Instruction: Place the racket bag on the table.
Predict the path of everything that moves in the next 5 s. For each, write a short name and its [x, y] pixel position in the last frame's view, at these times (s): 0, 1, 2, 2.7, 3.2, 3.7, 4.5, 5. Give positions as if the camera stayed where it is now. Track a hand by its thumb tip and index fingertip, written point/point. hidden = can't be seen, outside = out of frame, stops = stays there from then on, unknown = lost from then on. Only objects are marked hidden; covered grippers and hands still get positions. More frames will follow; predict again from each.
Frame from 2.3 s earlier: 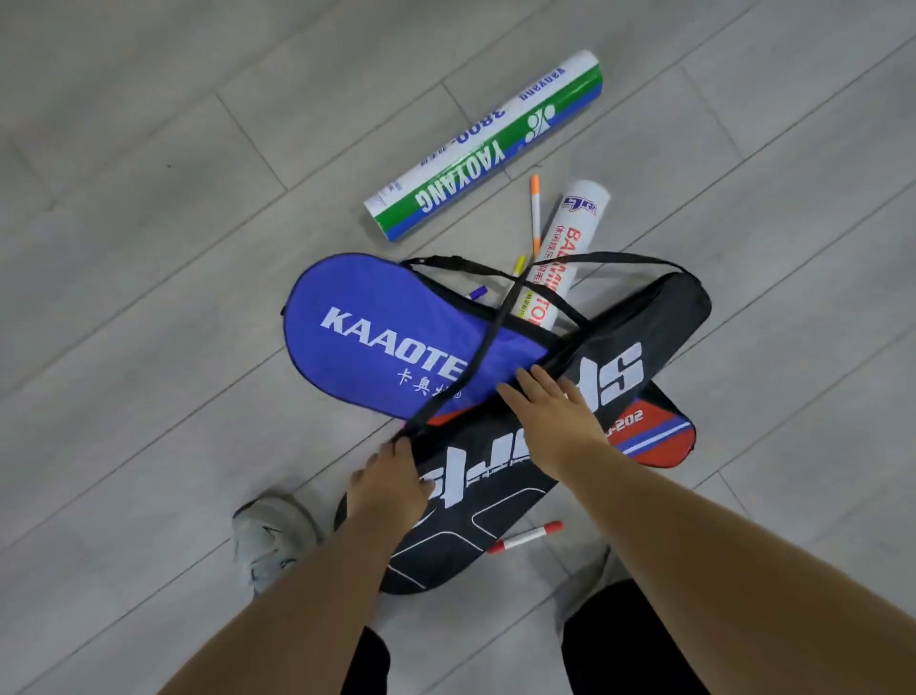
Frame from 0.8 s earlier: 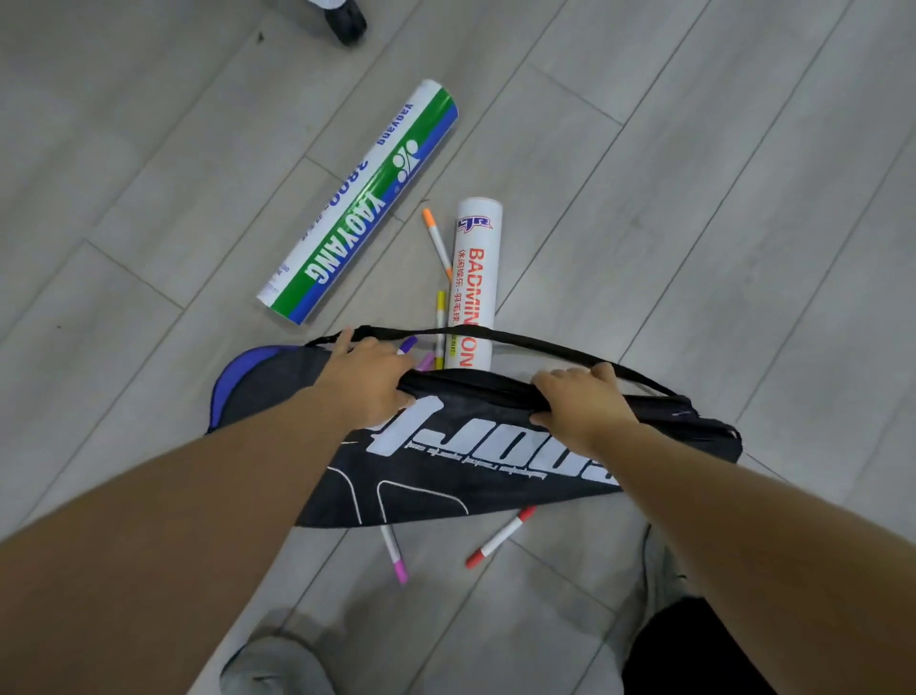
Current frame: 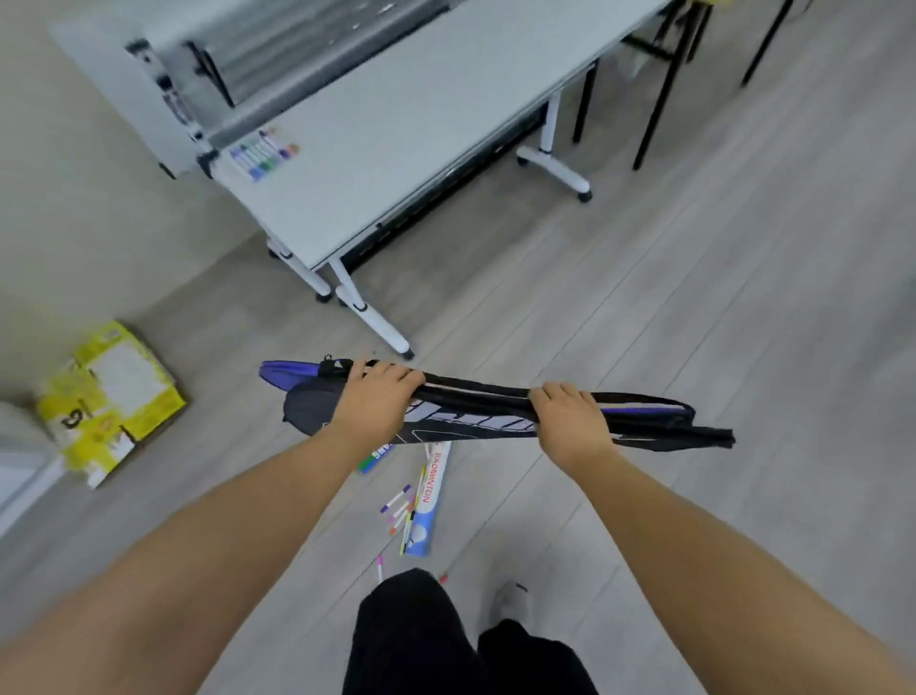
black and blue racket bags: [479, 413] [725, 34] outside outside outside outside outside outside
left hand: [402, 396]/[415, 383] [616, 64]/[628, 53] outside outside [410, 27]/[412, 23] [403, 44]/[378, 40] [383, 62]/[358, 78] [400, 51]/[380, 68]
right hand: [547, 419]/[533, 398] [757, 36]/[741, 32] outside outside [478, 1]/[470, 5] [463, 15]/[452, 11] [457, 17]/[446, 16] [473, 6]/outside

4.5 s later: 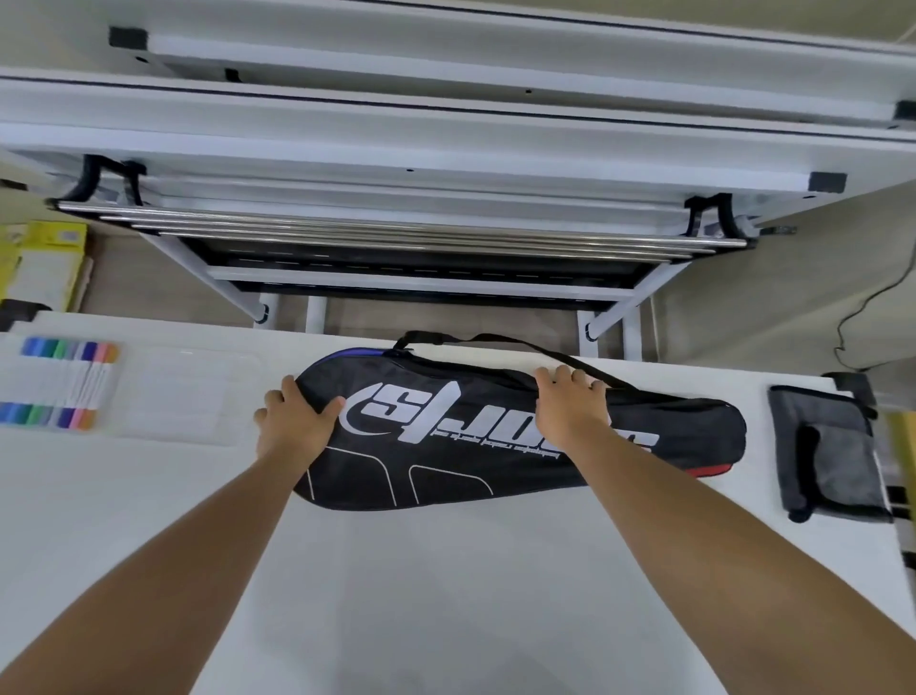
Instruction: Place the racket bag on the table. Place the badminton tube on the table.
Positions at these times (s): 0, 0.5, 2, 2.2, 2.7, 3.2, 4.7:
black and blue racket bags: [484, 433] [517, 427] [433, 362] stops
left hand: [340, 399]/[290, 384] [390, 399]/[343, 391] outside outside outside outside outside
right hand: [546, 406]/[544, 378] [578, 431]/[584, 387] outside outside outside outside outside

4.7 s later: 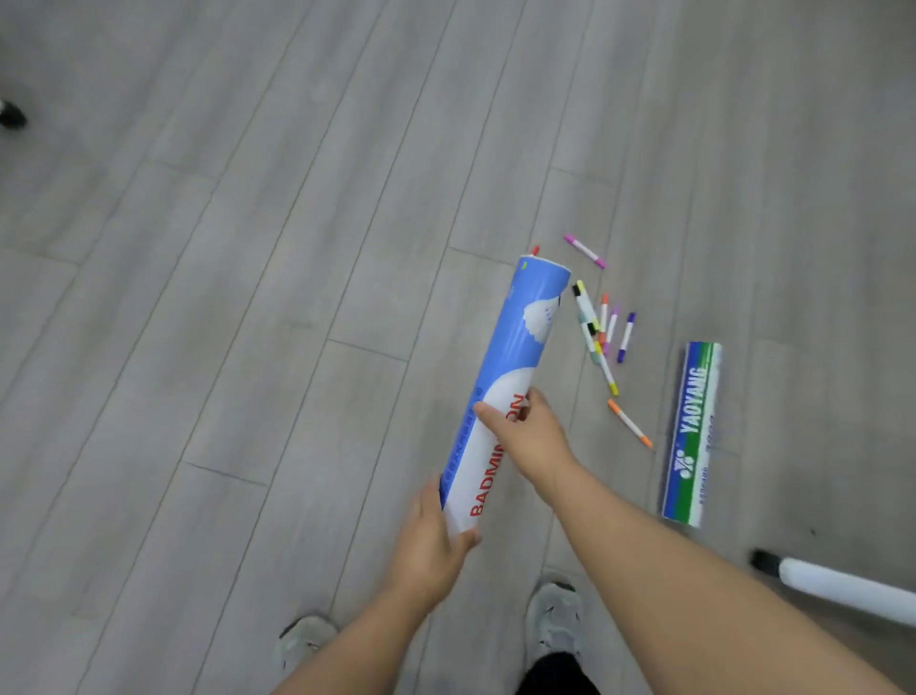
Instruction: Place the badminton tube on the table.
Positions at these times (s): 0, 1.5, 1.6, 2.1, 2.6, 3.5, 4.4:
blue and white badminton tube: [501, 390] [745, 380] [726, 381] outside hidden hidden hidden
green, blue and white Yaoyang tube: [693, 433] [693, 426] [685, 429] [896, 407] hidden hidden hidden
left hand: [478, 533]/[450, 478] [686, 365]/[669, 347] [675, 363]/[658, 344] outside/[888, 273] unknown
right hand: [475, 408]/[497, 399] [690, 453]/[716, 449] [677, 454]/[705, 455] [898, 432]/outside unknown

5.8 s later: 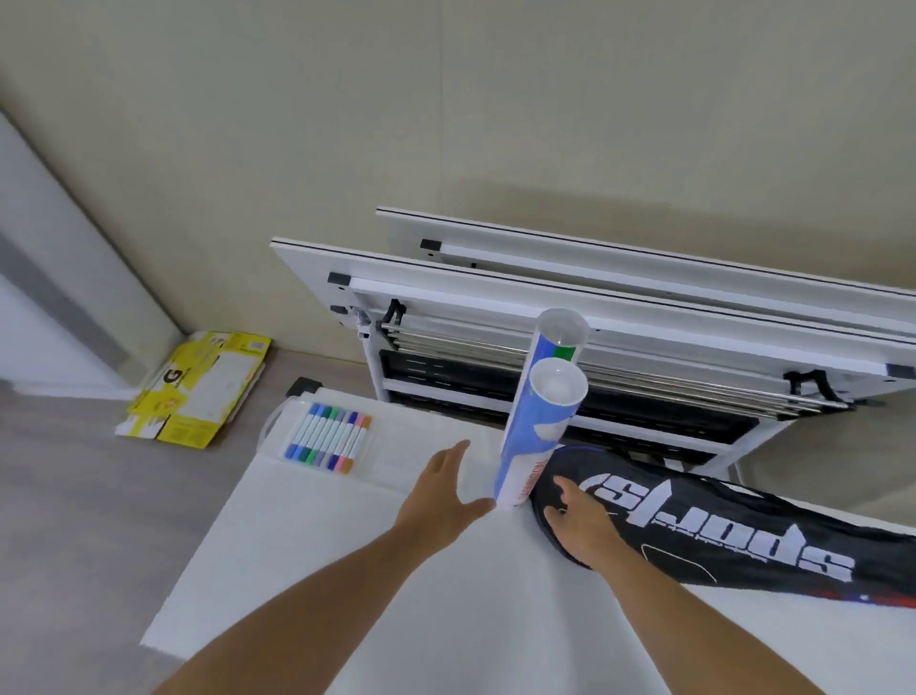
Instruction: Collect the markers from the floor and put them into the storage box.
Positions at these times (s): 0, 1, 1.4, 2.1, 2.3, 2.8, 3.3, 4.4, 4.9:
left hand: [493, 497]/[463, 438] outside outside outside outside outside outside outside outside
right hand: [548, 509]/[557, 479] outside outside outside outside outside outside outside outside

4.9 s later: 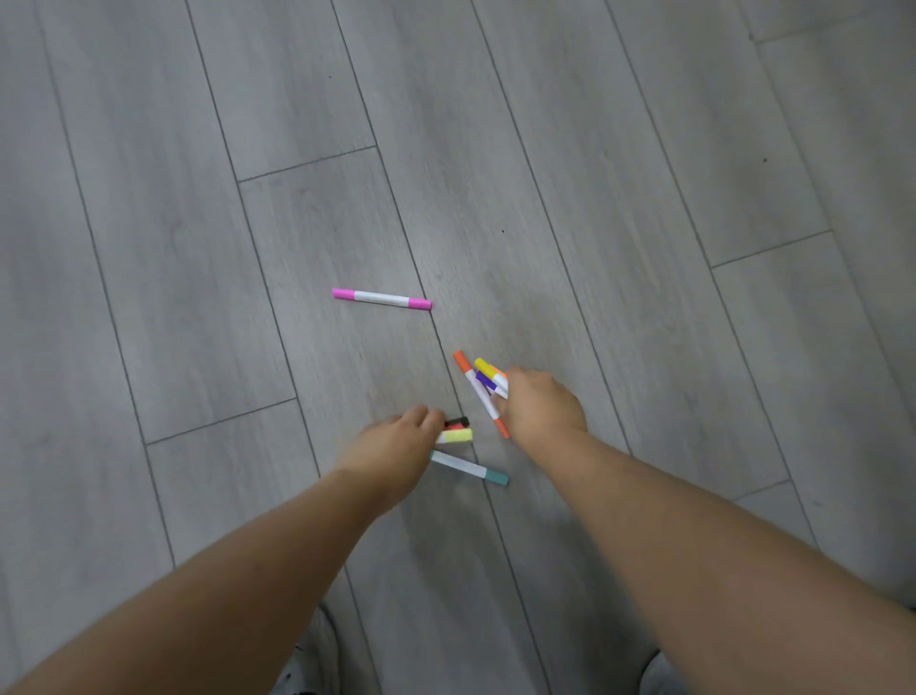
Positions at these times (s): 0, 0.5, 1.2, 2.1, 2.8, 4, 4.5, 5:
red-capped marker: [452, 427] [467, 482] hidden hidden hidden hidden hidden hidden
orange-capped marker: [520, 391] [509, 390] [474, 406] hidden hidden hidden hidden hidden
teal-capped marker: [461, 464] [466, 466] [419, 284] hidden hidden hidden hidden hidden
black-capped marker: [444, 424] [457, 473] [402, 295] hidden hidden hidden hidden hidden
pale yellow-capped marker: [441, 436] [451, 489] [404, 303] hidden hidden hidden hidden hidden
yellow-capped marker: [501, 380] [505, 401] [470, 413] hidden hidden hidden hidden hidden
dark blue-capped marker: [499, 390] [508, 394] [472, 421] hidden hidden hidden hidden hidden
dark orange-capped marker: [482, 394] [474, 403] [457, 401] hidden hidden hidden hidden hidden
left hand: [423, 445]/[438, 420] [434, 476]/[442, 453] [379, 316]/[386, 295] unknown
right hand: [506, 390]/[516, 388] [502, 411]/[527, 396] [497, 458]/[503, 430] unknown

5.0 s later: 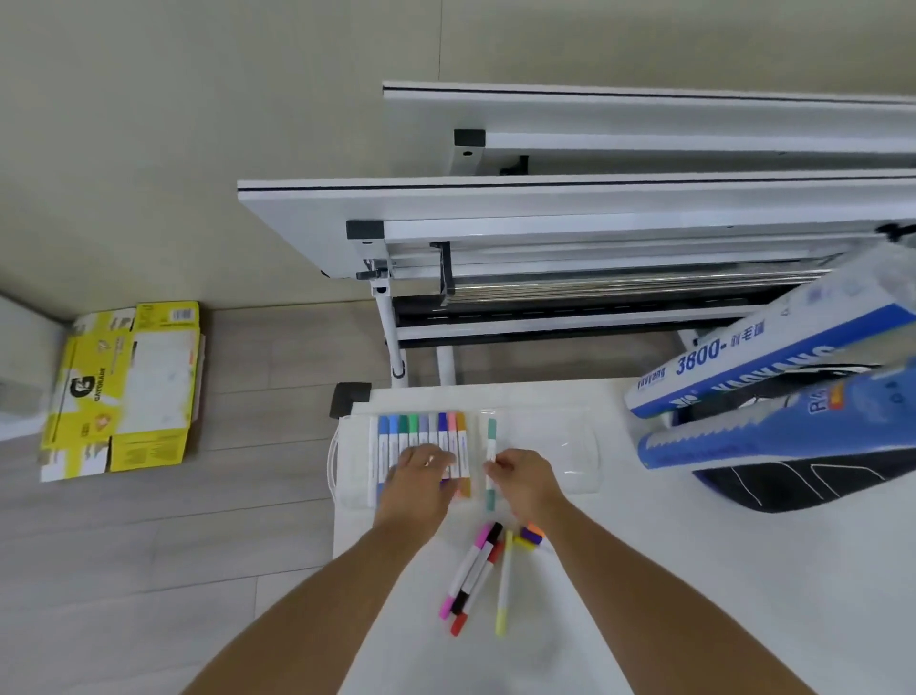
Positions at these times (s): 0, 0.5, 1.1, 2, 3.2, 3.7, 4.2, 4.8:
light purple-capped marker: [553, 517] [553, 517] [553, 517] [564, 520] [511, 456] [494, 452] stops
left hand: [457, 480]/[457, 460] [449, 489]/[443, 433] [450, 489]/[443, 434] [464, 478]/[462, 434] stops
right hand: [490, 463]/[495, 485] [483, 446]/[486, 465] [478, 450]/[490, 459] [581, 515]/[581, 515] [517, 464]/[520, 478] [501, 453]/[497, 464] [492, 448]/[498, 469] [496, 448]/[506, 462]

